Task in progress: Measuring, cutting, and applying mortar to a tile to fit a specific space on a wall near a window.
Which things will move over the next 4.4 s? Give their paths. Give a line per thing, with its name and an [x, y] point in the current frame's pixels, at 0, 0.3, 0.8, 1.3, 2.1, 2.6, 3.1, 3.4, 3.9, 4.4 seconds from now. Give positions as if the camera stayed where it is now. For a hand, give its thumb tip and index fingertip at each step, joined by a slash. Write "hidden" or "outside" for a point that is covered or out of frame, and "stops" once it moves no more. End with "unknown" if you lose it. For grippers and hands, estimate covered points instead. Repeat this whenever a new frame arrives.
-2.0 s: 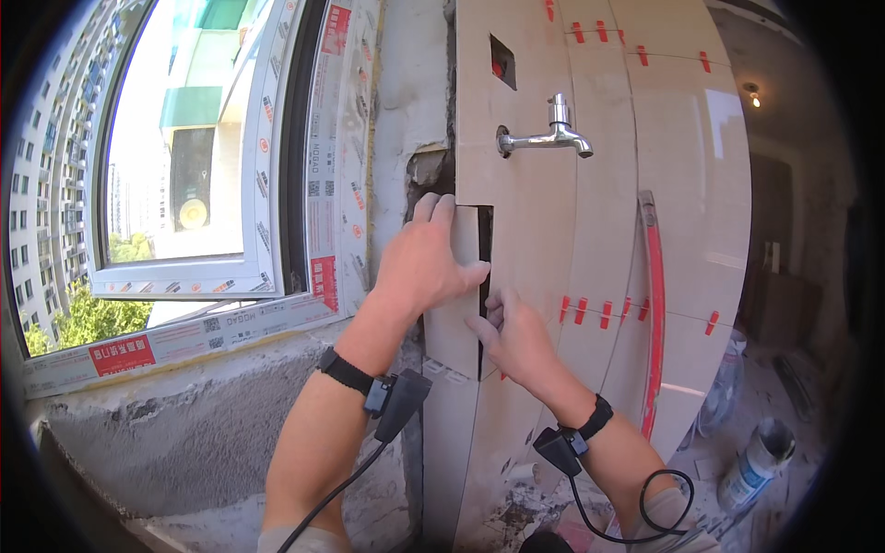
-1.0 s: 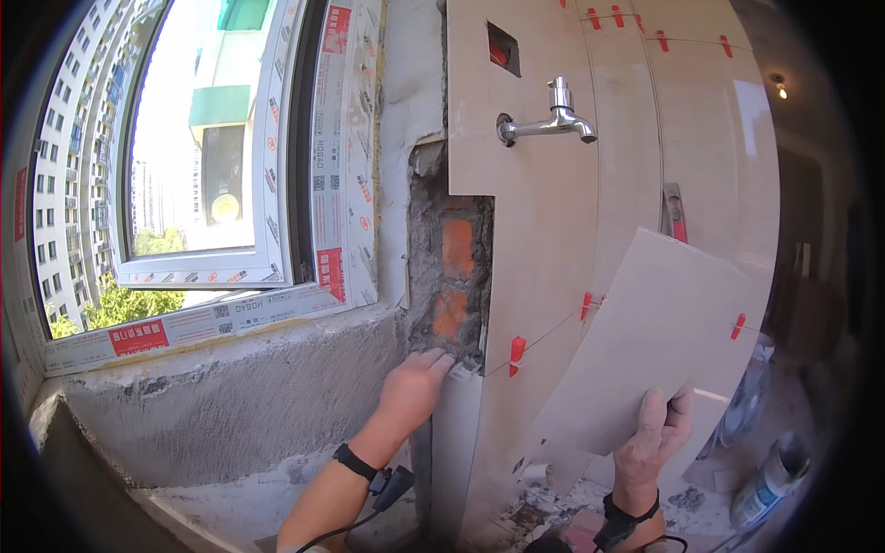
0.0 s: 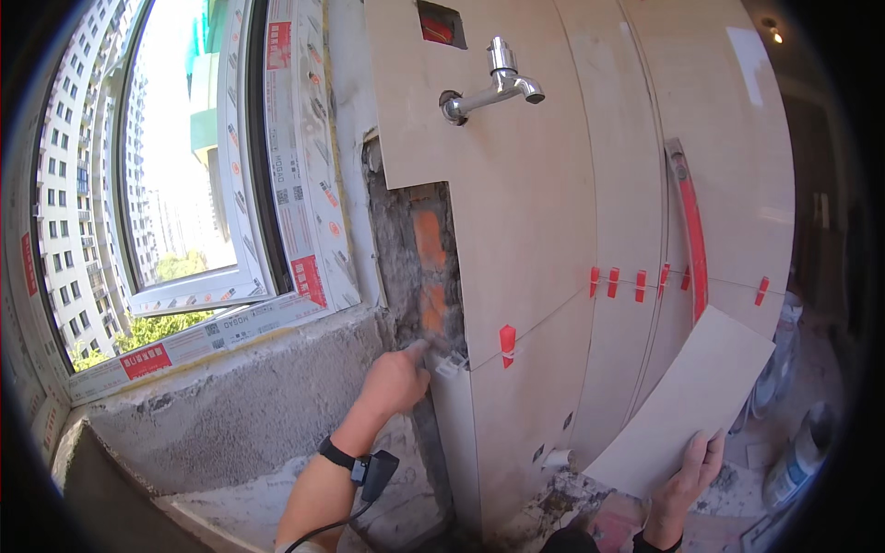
narrow beige cut tile: [687, 404] [680, 407] [684, 415] [695, 419] [682, 418] [688, 421] [674, 417] [667, 415] [679, 417] [680, 419]
clear plastic tile leveling clip: hidden hidden hidden hidden hidden [402, 368] [405, 368] [408, 368] [435, 349] hidden
left hand: [420, 368]/[424, 342] [424, 369]/[434, 344] [434, 370]/[444, 352] [422, 371]/[419, 363] [417, 358]/[422, 343] [395, 366]/[398, 363] [353, 419]/[357, 411] [396, 379]/[395, 373] [421, 356]/[428, 350] [416, 367]/[432, 351]
right hand: [703, 433]/[699, 409] [699, 433]/[694, 409] [702, 440]/[694, 424] [711, 442]/[700, 434] [701, 440]/[690, 439] [706, 443]/[694, 441] [692, 441]/[684, 430] [683, 437]/[676, 425] [695, 437]/[684, 436] [696, 439]/[685, 442]

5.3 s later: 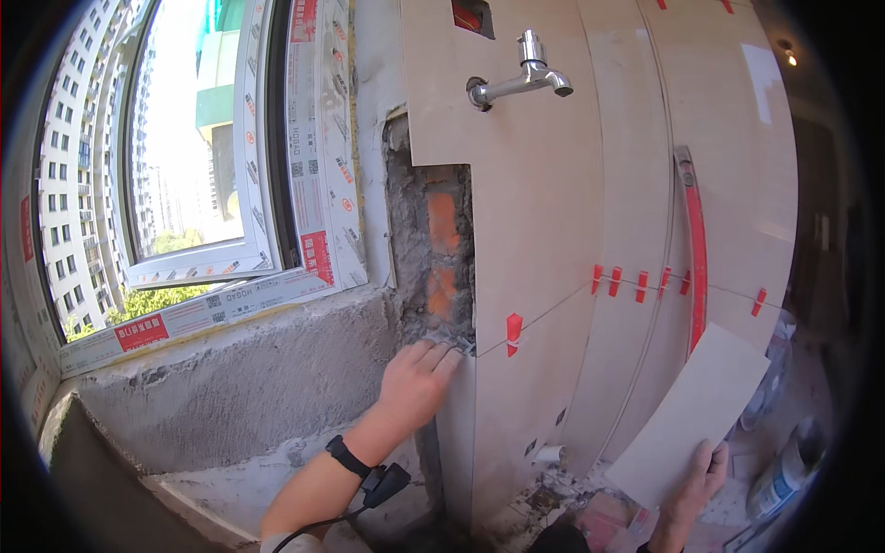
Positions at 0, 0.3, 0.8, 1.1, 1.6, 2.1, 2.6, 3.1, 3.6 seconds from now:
narrow beige cut tile: [693, 415] [691, 416] [697, 418] [702, 422] [687, 401] [459, 314] [380, 254] [418, 252] [430, 253]
left hand: [446, 366]/[457, 349] [445, 363]/[458, 352] [439, 362]/[452, 354] [440, 363]/[454, 353] [412, 363]/[420, 346] [464, 382]/[429, 318] [427, 286]/[390, 250] [453, 266]/[407, 254] [465, 267]/[398, 244]
right hand: [710, 439]/[698, 442] [708, 440]/[696, 443] [714, 443]/[702, 442] [719, 445]/[708, 443] [705, 425]/[693, 430] [482, 347]/[493, 356] [423, 303]/[429, 293] [453, 286]/[467, 290] [464, 285]/[475, 287]

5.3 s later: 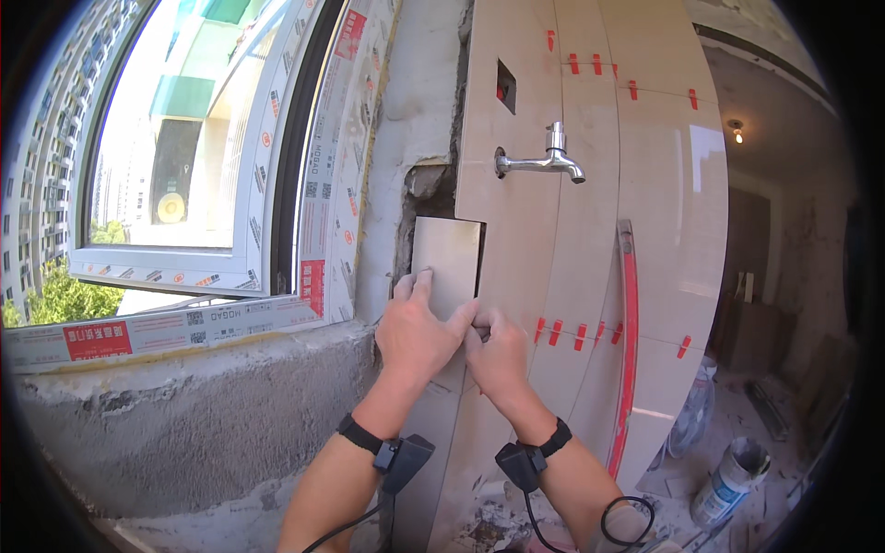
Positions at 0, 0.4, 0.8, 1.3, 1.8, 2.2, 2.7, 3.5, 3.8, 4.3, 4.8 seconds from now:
narrow beige cut tile: [445, 293] [449, 294] [448, 308] [449, 307] [457, 307] [450, 306] stops
left hand: [468, 301]/[422, 269] [475, 290]/[433, 244] [481, 266]/[447, 212] [481, 265]/[452, 213] [485, 267]/[456, 210] [481, 261]/[454, 209] [481, 261]/[462, 211] [481, 260]/[464, 212] [479, 260]/[462, 211] [480, 262]/[462, 213] [471, 258]/[460, 205]
right hand: [463, 321]/[474, 323] [465, 322]/[479, 324] [459, 330]/[479, 332] [456, 351]/[474, 353] [461, 356]/[477, 359] [460, 356]/[475, 358] [455, 356]/[473, 359] [458, 356]/[476, 360] [455, 358]/[473, 361] stops

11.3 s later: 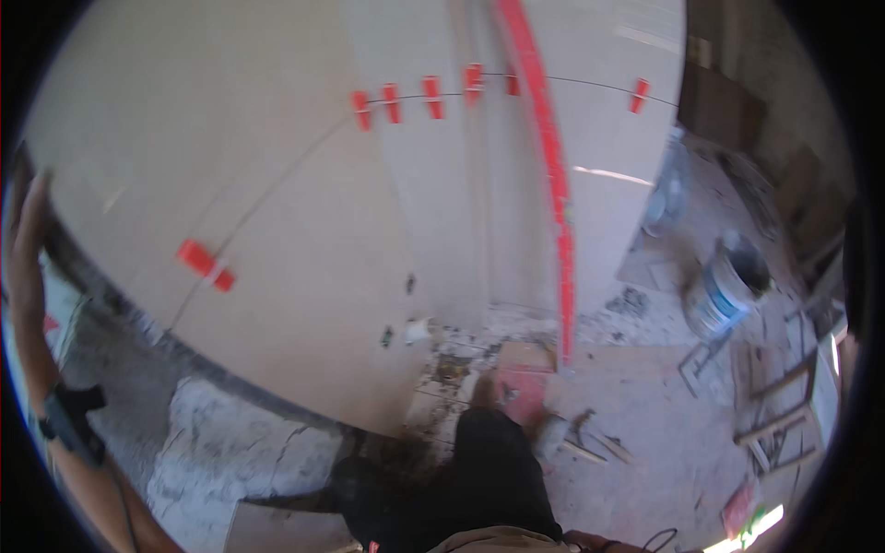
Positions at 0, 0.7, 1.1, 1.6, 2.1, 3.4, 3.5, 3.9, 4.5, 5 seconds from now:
narrow beige cut tile: hidden [118, 216] [123, 225] [130, 219] [98, 231] [63, 303] [64, 349] [358, 441] [484, 461] hidden
steel chisel: [592, 444] [592, 444] [592, 444] [592, 444] [592, 444] [592, 444] [592, 444] [592, 444] [592, 444] [601, 425]
left hand: [72, 178]/[60, 145] [104, 145]/[76, 106] [116, 148]/[81, 121] [120, 144]/[80, 116] [92, 187]/[50, 154] unknown
right hand: [563, 542]/[560, 538] [519, 434]/[519, 431] [480, 417]/[480, 411] [464, 420]/[467, 412] [492, 410]/[496, 407] [552, 447]/[557, 451] [550, 443]/[554, 448] [554, 424]/[559, 432] [617, 467]/[630, 453] [622, 448]/[627, 443]

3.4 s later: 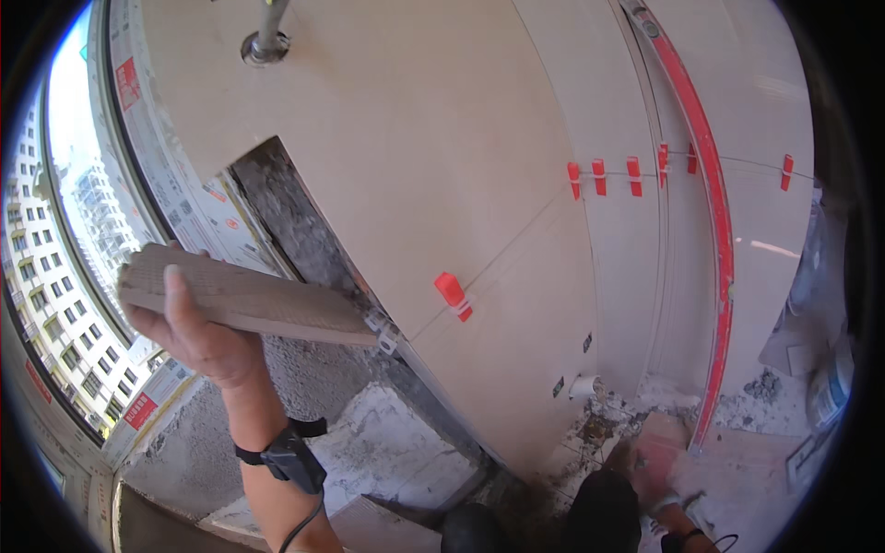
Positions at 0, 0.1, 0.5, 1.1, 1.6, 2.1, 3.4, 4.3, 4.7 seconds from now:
narrow beige cut tile: [249, 300] [237, 339] [517, 467] [585, 516] hidden hidden hidden hidden hidden
claw hammer: [698, 509] [698, 509] [698, 509] [698, 509] [703, 501] [691, 375] [611, 424] [483, 243] [463, 262]
steel chisel: [689, 513] [689, 513] [689, 513] [689, 513] [699, 496] [661, 352] [373, 176] [372, 156] [374, 152]
left hand: [164, 279]/[134, 260] [148, 329]/[136, 284] [508, 498]/[512, 434] [605, 497]/[604, 472] [608, 481]/[599, 474] [650, 405]/[648, 373] [288, 155]/[313, 167] [301, 130]/[310, 138] [313, 146]/[328, 165]
right hand: [648, 514]/[651, 518] [647, 509]/[649, 515] [660, 489]/[661, 498] [696, 542]/[713, 530] [708, 524]/[713, 519] [655, 408]/[662, 374] [545, 470]/[518, 426] [418, 317]/[443, 331] [392, 333]/[420, 335]

